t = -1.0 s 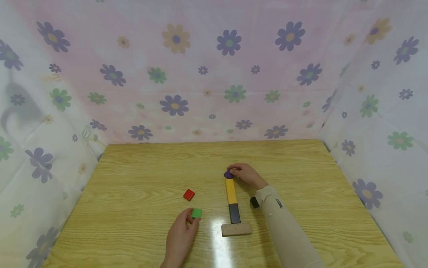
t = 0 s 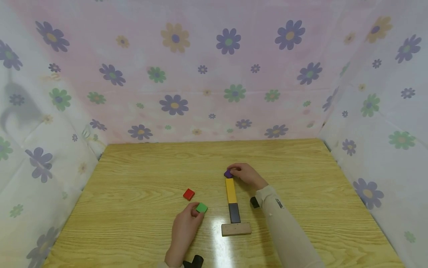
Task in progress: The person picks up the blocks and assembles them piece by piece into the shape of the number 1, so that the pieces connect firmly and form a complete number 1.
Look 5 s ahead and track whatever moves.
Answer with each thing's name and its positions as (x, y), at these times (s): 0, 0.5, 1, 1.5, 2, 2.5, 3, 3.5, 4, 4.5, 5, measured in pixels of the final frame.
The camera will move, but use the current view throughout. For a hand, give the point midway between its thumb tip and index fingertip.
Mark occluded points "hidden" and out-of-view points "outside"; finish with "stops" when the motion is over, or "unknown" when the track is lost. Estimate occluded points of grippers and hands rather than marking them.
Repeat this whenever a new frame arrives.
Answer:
green cube block: (202, 208) (207, 202) (210, 196) (213, 189) (216, 183) (218, 180) (219, 177) stops
left hand: (205, 209) (210, 203) (213, 197) (217, 190) (219, 184) (221, 181) (222, 179) stops

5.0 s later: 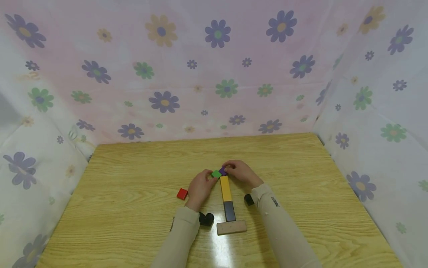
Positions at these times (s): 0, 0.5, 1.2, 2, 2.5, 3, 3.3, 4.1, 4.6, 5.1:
left hand: (219, 176) (219, 176) (219, 176) (217, 180) (216, 184) (217, 188) (217, 191) (214, 196) (207, 199) (193, 196)

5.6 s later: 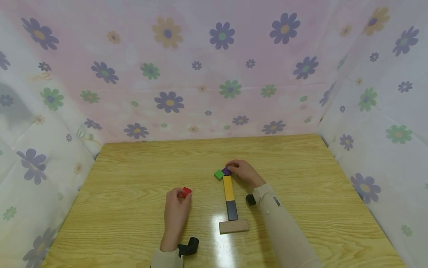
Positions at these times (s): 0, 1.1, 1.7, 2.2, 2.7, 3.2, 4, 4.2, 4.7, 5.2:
red cube block: (187, 191) (186, 192) (189, 194) (190, 194) (192, 194) (198, 194) (203, 191) (206, 189) (210, 185) (213, 183)
left hand: (191, 195) (189, 193) (192, 196) (192, 196) (193, 195) (200, 193) (206, 192) (208, 190) (214, 186) (216, 184)

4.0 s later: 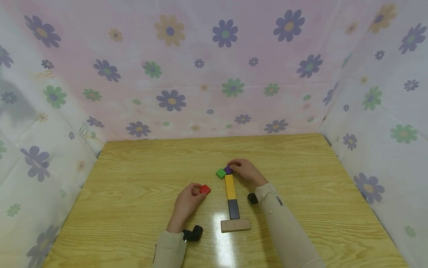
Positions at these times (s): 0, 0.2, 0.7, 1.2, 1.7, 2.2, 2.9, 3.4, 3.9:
red cube block: (205, 190) (207, 188) (212, 184) (215, 182) stops
left hand: (208, 191) (210, 189) (215, 185) (218, 183) stops

